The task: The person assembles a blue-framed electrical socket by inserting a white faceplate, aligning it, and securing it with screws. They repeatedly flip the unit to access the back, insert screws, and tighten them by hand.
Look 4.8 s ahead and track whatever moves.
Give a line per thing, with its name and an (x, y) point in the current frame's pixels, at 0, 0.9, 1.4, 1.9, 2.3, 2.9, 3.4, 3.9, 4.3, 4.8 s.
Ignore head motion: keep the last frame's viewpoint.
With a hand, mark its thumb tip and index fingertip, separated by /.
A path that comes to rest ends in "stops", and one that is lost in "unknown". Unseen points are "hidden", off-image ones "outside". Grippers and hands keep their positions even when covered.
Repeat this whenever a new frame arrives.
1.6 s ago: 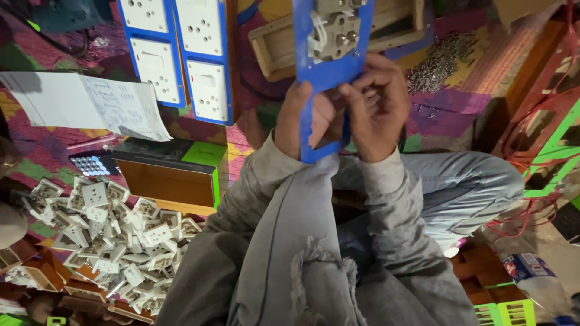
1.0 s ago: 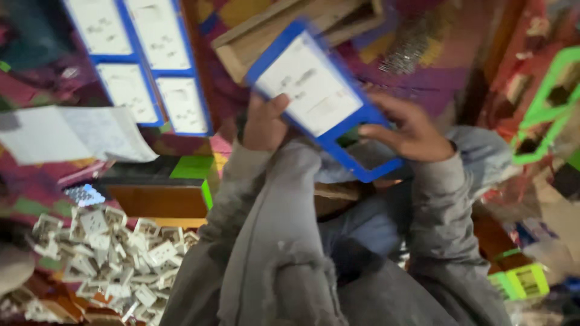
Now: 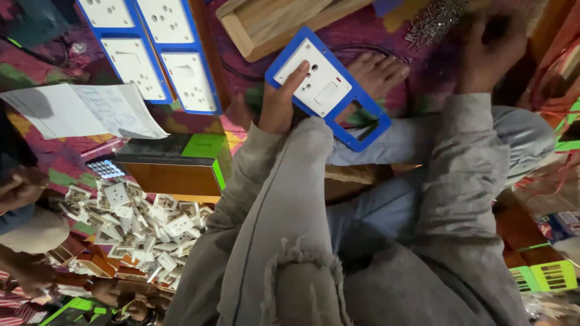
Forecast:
blue frame with white socket faceplate: (328, 91) (331, 88) (326, 83) (322, 95) (321, 99) (323, 98) (338, 93) (340, 94) (337, 96) (337, 98)
left hand: (309, 56)/(314, 45) (310, 56)/(319, 47) (304, 47)/(311, 36) (305, 55)/(311, 48) (311, 56)/(318, 54) (317, 55)/(323, 54) (335, 64)/(342, 58) (340, 65)/(348, 59) (337, 61)/(345, 53) (336, 64)/(344, 57)
right hand: outside (369, 85)/(372, 84) (356, 93)/(355, 83) (349, 109)/(346, 93) (348, 112)/(348, 99) (349, 112)/(351, 99) (364, 102)/(365, 94) (363, 100)/(380, 84) (358, 102)/(378, 94) (360, 106)/(375, 94)

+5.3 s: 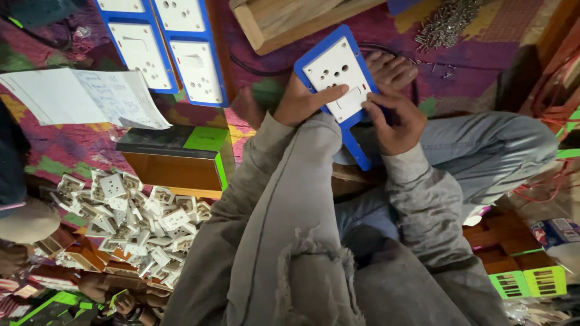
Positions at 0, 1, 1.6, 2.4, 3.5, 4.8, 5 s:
blue frame with white socket faceplate: (346, 94) (367, 106) (359, 110) (360, 112) (432, 35) (388, 60) (363, 57)
left hand: (356, 83)/(354, 54) (381, 100)/(391, 53) (379, 110)/(380, 64) (384, 115)/(394, 48) (494, 138)/(490, 143) (429, 96)/outside (394, 96)/(438, 1)
right hand: (368, 102)/(374, 93) (361, 73)/(363, 69) (357, 81)/(368, 69) (367, 85)/(366, 55) (486, 195)/(524, 205) (461, 40)/(490, 23) (426, 43)/(443, 28)

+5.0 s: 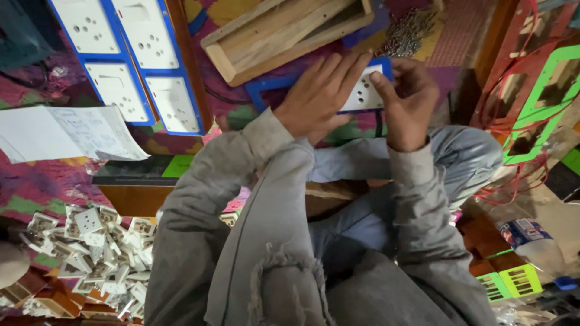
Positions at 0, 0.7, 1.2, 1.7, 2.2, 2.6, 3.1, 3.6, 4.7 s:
blue frame with white socket faceplate: (322, 89) (316, 95) (313, 97) (316, 96) (317, 98) (356, 67) (290, 61) (298, 75) (318, 82)
left hand: (353, 120)/(376, 43) (376, 116)/(392, 43) (367, 115)/(382, 45) (371, 120)/(389, 52) (357, 125)/(392, 62) (359, 106)/(360, 31) (236, 9)/outside (234, 6)/outside (267, 51)/(349, 11)
right hand: (375, 75)/(387, 62) (365, 61)/(369, 48) (365, 64)/(372, 50) (368, 66)/(371, 57) (395, 56)/(387, 46) (404, 59)/(412, 53) (413, 52)/(420, 53) (453, 27)/(478, 24) (394, 3)/outside

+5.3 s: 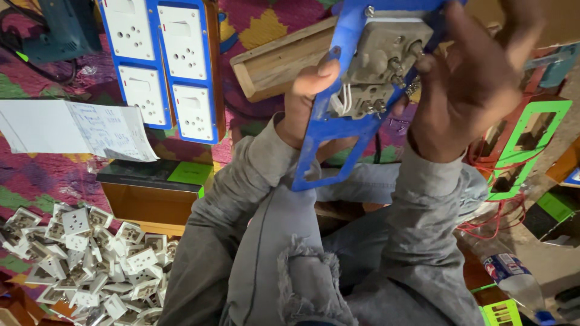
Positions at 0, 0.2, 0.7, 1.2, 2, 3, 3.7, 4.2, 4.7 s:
blue frame with white socket faceplate: (361, 98) (362, 97) (360, 91) (359, 93) (343, 90) (350, 89) (349, 87) (347, 90) (345, 90)
left hand: (326, 68)/(389, 42) (328, 70)/(389, 40) (332, 59)/(378, 51) (302, 67)/(357, 99) (316, 59)/(316, 29) (334, 41)/(336, 48) (326, 36)/(325, 20) (334, 68)/(342, 37) (303, 35)/(346, 47)
right hand: (426, 42)/(454, 21) (430, 41)/(461, 13) (425, 64)/(435, 49) (318, 153)/(388, 101) (313, 156)/(373, 95) (314, 148)/(369, 92) (313, 148)/(367, 89) (316, 151)/(366, 88) (314, 155)/(367, 88)

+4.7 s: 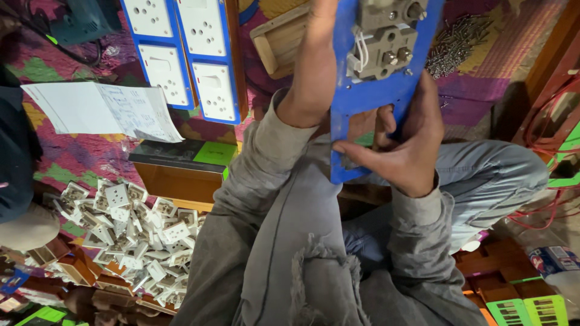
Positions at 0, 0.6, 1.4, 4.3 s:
blue frame with white socket faceplate: (377, 68) (376, 69) (373, 70) (360, 100)
left hand: (326, 1)/(380, 13) (378, 72)/outside (333, 25)/outside (302, 39)/(376, 55)
right hand: (338, 144)/(404, 63) (338, 141)/(401, 60) (336, 154)/(427, 52) (481, 57)/(494, 45)

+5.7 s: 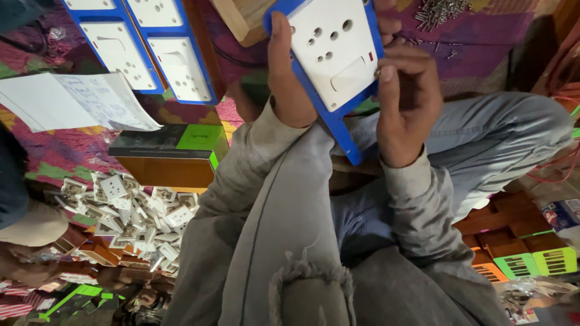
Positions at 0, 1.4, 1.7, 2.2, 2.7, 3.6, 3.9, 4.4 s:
blue frame with white socket faceplate: (343, 69) (366, 67) (363, 70) (355, 84) (359, 90) (368, 97) (369, 103) (363, 112)
left hand: (267, 20)/(358, 8) (371, 77)/outside (364, 108)/(374, 7) (362, 90)/(364, 4) (357, 110)/(380, 18) (340, 130)/(403, 75) (359, 99)/(412, 64) (385, 110)/(404, 65)
right hand: (386, 70)/(385, 67) (389, 71)/(400, 48) (382, 83)/(394, 59) (371, 96)/(385, 72) (372, 108)/(383, 88) (383, 103)/(393, 86) (399, 97)/(394, 82) (386, 108)/(381, 96)

